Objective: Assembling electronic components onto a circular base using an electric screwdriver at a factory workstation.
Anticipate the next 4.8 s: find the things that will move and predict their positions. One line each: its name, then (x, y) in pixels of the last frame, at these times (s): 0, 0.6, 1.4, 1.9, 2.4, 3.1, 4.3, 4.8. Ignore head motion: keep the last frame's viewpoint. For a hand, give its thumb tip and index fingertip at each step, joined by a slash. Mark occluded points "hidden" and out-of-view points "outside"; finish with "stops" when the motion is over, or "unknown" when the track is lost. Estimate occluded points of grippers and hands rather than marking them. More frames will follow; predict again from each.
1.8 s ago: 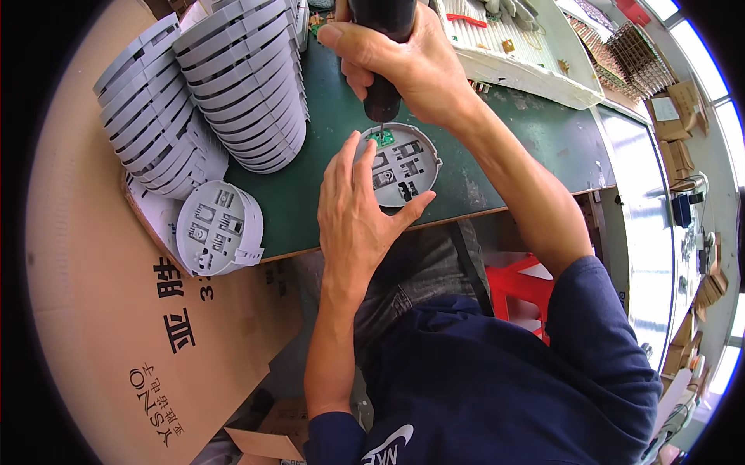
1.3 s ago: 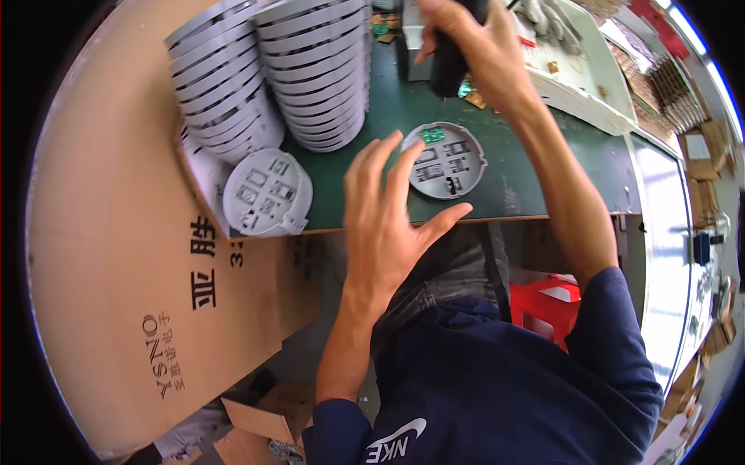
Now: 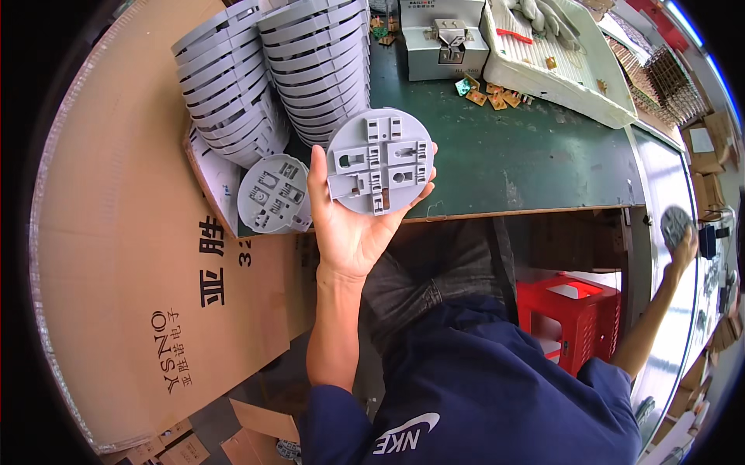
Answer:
round gray plastic base: (676, 229) (661, 355) stops
round gray plastic base: (380, 162) (410, 160) (445, 163) stops
small green and orange circuit board: (463, 86) (463, 86) (506, 105) (506, 108) (489, 132) (482, 150) (504, 164) (466, 126)
left hand: (305, 146)/(390, 122) (422, 162)/(403, 130) (455, 151)/(433, 111) (501, 116)/(488, 111) (486, 128)/(473, 132) (467, 135)/(460, 139) (478, 173)/(479, 153) (464, 206)/(433, 132)
right hand: (685, 224)/(685, 225) (577, 135)/(571, 112) (480, 111)/(486, 92) (497, 119)/(501, 99) (485, 146)/(472, 115) (487, 160)/(473, 126) (497, 180)/(484, 151) (471, 138)/(472, 125)

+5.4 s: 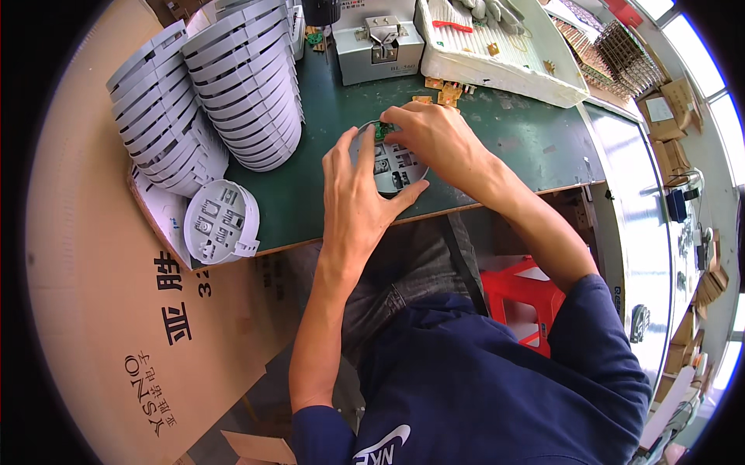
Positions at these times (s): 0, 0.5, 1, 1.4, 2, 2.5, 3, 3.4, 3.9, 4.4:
black electric screwdriver: (321, 12) (321, 12) outside outside (401, 39) (385, 46) (386, 49) (375, 48) (338, 30) (327, 18)
right hand: (391, 136)/(392, 121) (399, 129)/(393, 108) outside outside (354, 12)/outside (343, 34)/(348, 24) (336, 46)/(335, 29) (326, 33)/(343, 31) outside (407, 222)/(381, 174)

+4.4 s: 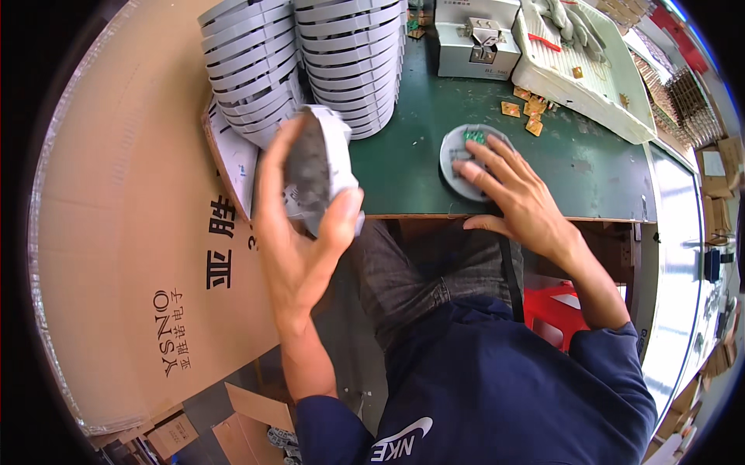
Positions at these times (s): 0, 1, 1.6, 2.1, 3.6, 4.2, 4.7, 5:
black electric screwdriver: (452, 12) outside stops
round gray plastic base: (477, 163) hidden (676, 335) stops
round gray plastic base: (320, 171) (425, 147) (416, 154) (338, 342) hidden hidden hidden hidden
round gray plastic base: hidden (296, 179) (296, 179) (296, 179) (348, 184) (404, 161) (451, 154) (449, 159)
small green and orange circuit board: (533, 127) (533, 127) (529, 127) (533, 122) (530, 130) (558, 130) (564, 131) (555, 132)
left hand: (336, 186)/(304, 125) (372, 116)/(430, 121) (365, 120)/(423, 123) (299, 345)/(343, 313) (366, 200)/(335, 135) (345, 134)/(426, 124) (471, 187)/(446, 106) (464, 189)/(446, 112)
right hand: (475, 219)/(462, 167) (684, 232)/(691, 221) (527, 137)/(541, 126) (540, 128)/(546, 116) (528, 139)/(536, 120) (550, 138)/(549, 119) (551, 134)/(544, 113) (545, 132)/(535, 113)

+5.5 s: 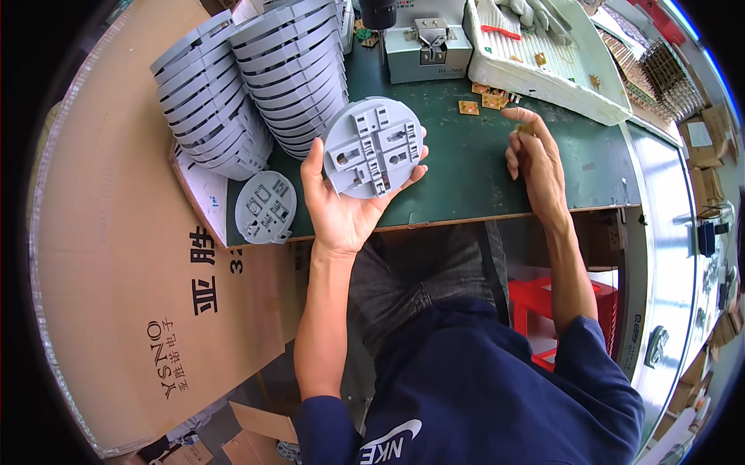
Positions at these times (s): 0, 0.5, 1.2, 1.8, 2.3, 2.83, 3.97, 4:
round gray plastic base: (372, 148) (371, 154) (419, 161) (408, 153) stops
small green and orange circuit board: (524, 129) (497, 138) (493, 141) (465, 109) (456, 122) (446, 156) (445, 177) (446, 177)
left hand: (307, 135)/(388, 113) (318, 137)/(382, 125) (444, 192)/(397, 119) (430, 212)/(395, 153) (429, 194)/(396, 127) (457, 172)/(446, 143) (437, 191)/(433, 174) (436, 190)/(431, 174)
right hand: (521, 133)/(503, 111) (495, 146)/(487, 120) (490, 148)/(484, 124) (467, 118)/(452, 103) (457, 133)/(443, 108) (453, 176)/(436, 143) (454, 190)/(438, 170) (452, 192)/(437, 171)

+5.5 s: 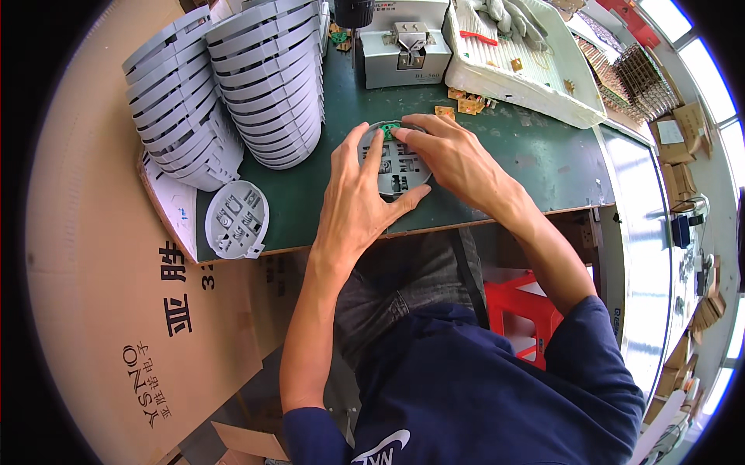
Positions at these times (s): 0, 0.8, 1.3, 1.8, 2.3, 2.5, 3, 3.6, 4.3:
small green and orange circuit board: (390, 131) (393, 135) (391, 136) (387, 132) (401, 135) (393, 147) (389, 148) (401, 120) (391, 137)
left hand: (419, 189)/(375, 134) (415, 192)/(378, 134) (413, 193)/(377, 133) (415, 196)/(359, 115) (402, 169)/(384, 147) (390, 162)/(386, 151) (389, 166)/(383, 157) (413, 193)/(362, 128) (422, 193)/(378, 137)
right hand: (418, 150)/(400, 131) (431, 149)/(405, 134) (430, 145)/(406, 131) (417, 134)/(383, 131) (422, 143)/(393, 121) (415, 155)/(388, 129) (399, 162)/(380, 138) (410, 133)/(403, 107) (402, 141)/(395, 116)

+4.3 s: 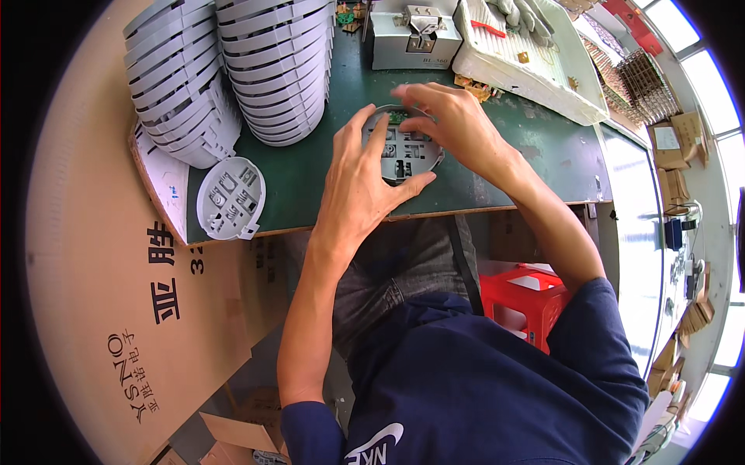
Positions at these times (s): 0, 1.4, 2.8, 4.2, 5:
black electric screwdriver: hidden outside (419, 30) outside outside
round gray plastic base: (402, 144) (407, 143) (408, 141) (512, 134) (650, 273)
round gray plastic base: (231, 199) (231, 199) (231, 199) (294, 194) (347, 149)
left hand: (426, 177)/(384, 119) (424, 180)/(380, 124) (426, 178)/(381, 121) (305, 204)/(274, 149) (287, 119)/(363, 116)
right hand: (407, 124)/(401, 98) outside (373, 9)/(393, 15) (521, 145)/(518, 125) (608, 167)/(602, 147)

